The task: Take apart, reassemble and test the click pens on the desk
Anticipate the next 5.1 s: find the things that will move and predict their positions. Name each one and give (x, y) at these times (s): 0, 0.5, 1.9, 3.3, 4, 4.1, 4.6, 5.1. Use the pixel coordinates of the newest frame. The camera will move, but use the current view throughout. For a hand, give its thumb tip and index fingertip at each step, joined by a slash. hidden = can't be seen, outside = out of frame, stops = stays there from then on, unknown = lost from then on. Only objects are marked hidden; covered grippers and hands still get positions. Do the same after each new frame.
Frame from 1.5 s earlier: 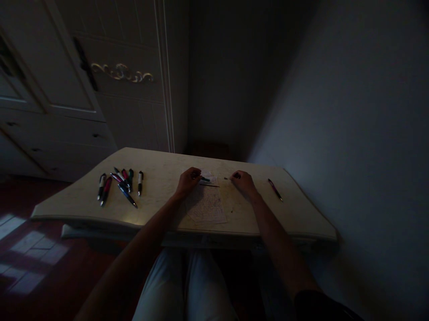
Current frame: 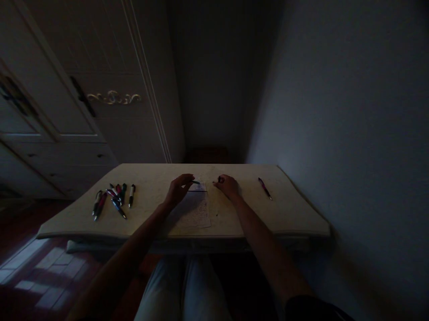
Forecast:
green pen barrel: (195, 182) (208, 185) stops
left hand: (194, 183)/(192, 178) (204, 185)/(203, 175) (188, 186)/(189, 188) (174, 180)/(172, 189) (184, 185)/(182, 192) (184, 185)/(182, 192) (184, 184)/(177, 195) (184, 186)/(179, 194)
right hand: (215, 184)/(219, 184) (214, 183)/(217, 180) (206, 185)/(205, 185) unknown

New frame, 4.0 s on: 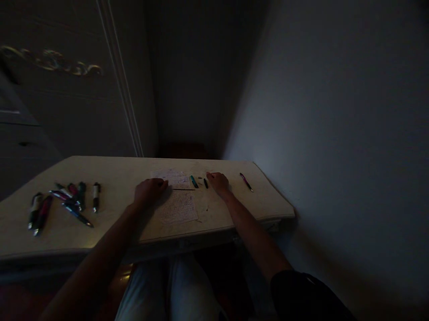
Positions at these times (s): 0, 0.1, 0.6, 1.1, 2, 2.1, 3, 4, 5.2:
thin ink refill: (184, 189) (184, 189) (184, 189) (184, 189) (177, 183) (176, 182) (179, 184) (180, 185) (204, 162)
left hand: (167, 182)/(164, 190) (167, 182)/(163, 190) (169, 181)/(160, 193) (169, 182)/(162, 192) (164, 184)/(166, 187) (164, 184)/(166, 187) (166, 185)/(169, 189) (167, 187)/(170, 190) (178, 187)/(177, 186)
right hand: (206, 173)/(208, 181) (205, 174)/(207, 182) (201, 179)/(202, 180) (200, 182)/(199, 183) (197, 180)/(194, 179) (196, 181)/(193, 181) (195, 182)/(192, 181) (193, 184)/(190, 183) (208, 169)/(208, 169)

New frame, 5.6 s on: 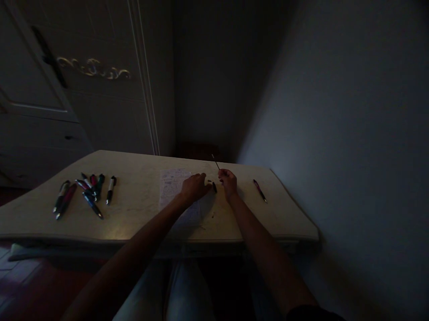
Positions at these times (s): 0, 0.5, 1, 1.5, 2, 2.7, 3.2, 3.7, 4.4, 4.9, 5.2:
thin ink refill: (216, 163) (209, 170) (200, 179) (194, 174) (197, 177) (200, 180) (200, 181) (200, 179) (205, 176) stops
dark pen grip section: (214, 187) (214, 187) (214, 188) (213, 188) (210, 180) stops
left hand: (211, 186)/(206, 180) (206, 168)/(200, 158) (197, 181)/(198, 179) (189, 176)/(193, 175) (189, 177)/(194, 178) (191, 178)/(196, 181) (193, 180)/(198, 181) (200, 184)/(201, 172) (197, 180)/(202, 168) (196, 183)/(205, 172) (196, 182)/(202, 167)
right hand: (219, 172)/(219, 172) (213, 173)/(213, 173) (205, 180)/(204, 180) (213, 185)/(216, 183) (210, 182)/(208, 181) (209, 181)/(207, 181) (207, 182)/(207, 181) (205, 182)/(202, 180) (206, 180)/(206, 177) stops

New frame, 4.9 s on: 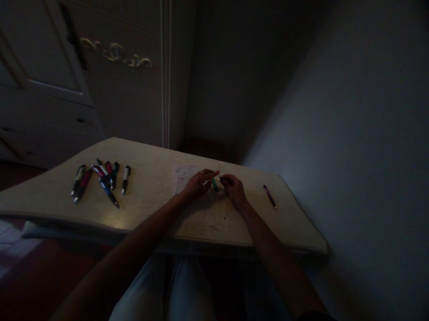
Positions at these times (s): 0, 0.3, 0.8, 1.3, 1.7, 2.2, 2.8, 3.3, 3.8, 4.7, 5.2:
green pen barrel: (215, 185) (215, 185) (215, 185) (213, 184) (213, 183) (210, 171) (207, 174) stops
thin ink refill: (219, 177) (218, 174) (219, 173) (230, 166) (234, 167) (232, 171) (230, 171) (230, 173) (225, 175) (218, 177) (216, 177)
left hand: (210, 182)/(220, 171) (210, 181)/(218, 167) (209, 181)/(215, 163) (215, 191)/(216, 189) (209, 187)/(212, 184) (205, 174)/(206, 167) (202, 175)/(205, 171) (199, 179)/(202, 178) (202, 180)/(204, 182) (205, 171)/(205, 169) (210, 171)/(206, 169)
right hand: (221, 181)/(221, 178) (220, 182)/(219, 178) (220, 180)/(220, 177) (228, 175)/(230, 172) (230, 174)/(239, 164) (229, 175)/(237, 164) (227, 176)/(235, 166) (227, 177)/(234, 167) (222, 180)/(228, 168) (219, 186)/(216, 176) (220, 183)/(216, 177)

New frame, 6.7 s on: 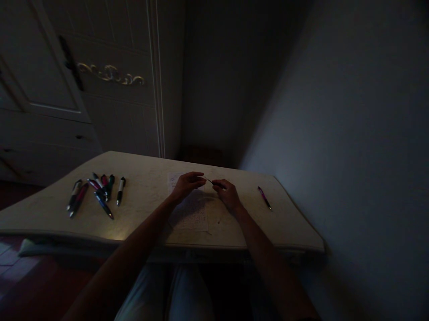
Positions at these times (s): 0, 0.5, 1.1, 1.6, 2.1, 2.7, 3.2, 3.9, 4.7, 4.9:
dark pen grip section: (218, 185) (223, 183) (226, 184) (224, 184) (223, 186) (217, 187) (217, 187) (213, 184) (210, 183) (209, 184)
left hand: (205, 182)/(204, 175) (196, 184)/(195, 182) (196, 181)/(199, 182) (197, 181)/(200, 183) (197, 182)/(200, 183) (202, 186)/(205, 187) (204, 184)/(204, 182) (206, 181)/(204, 174) (208, 180)/(204, 178) (207, 180)/(203, 180)
right hand: (214, 186)/(212, 182) (217, 183)/(216, 179) (223, 185)/(220, 182) (222, 186)/(218, 183) (221, 186)/(217, 183) (216, 188)/(212, 186) (214, 189)/(211, 186) (214, 185)/(213, 181) (210, 185)/(207, 182) (211, 184)/(207, 182)

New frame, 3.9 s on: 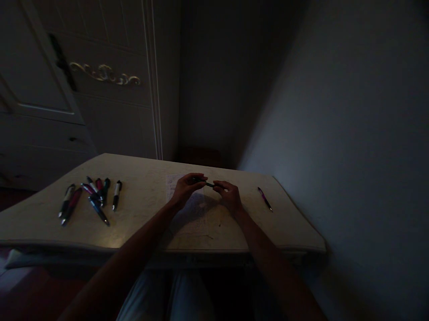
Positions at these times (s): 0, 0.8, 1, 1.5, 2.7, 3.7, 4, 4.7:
green pen barrel: (204, 183) (200, 179) (199, 179) (201, 179) (200, 180) (199, 176) (194, 179) (199, 179)
left hand: (206, 183)/(203, 176) (207, 182)/(203, 180) (207, 182)/(202, 182) (205, 182)/(202, 176) (203, 180)/(199, 176) (197, 173)/(197, 171) (197, 175)/(193, 176) (200, 178)/(199, 176)
right hand: (214, 187)/(212, 183) (209, 188)/(206, 184) (210, 186)/(206, 184) (212, 184)/(210, 182) (216, 182)/(214, 193) (214, 183)/(211, 184) stops

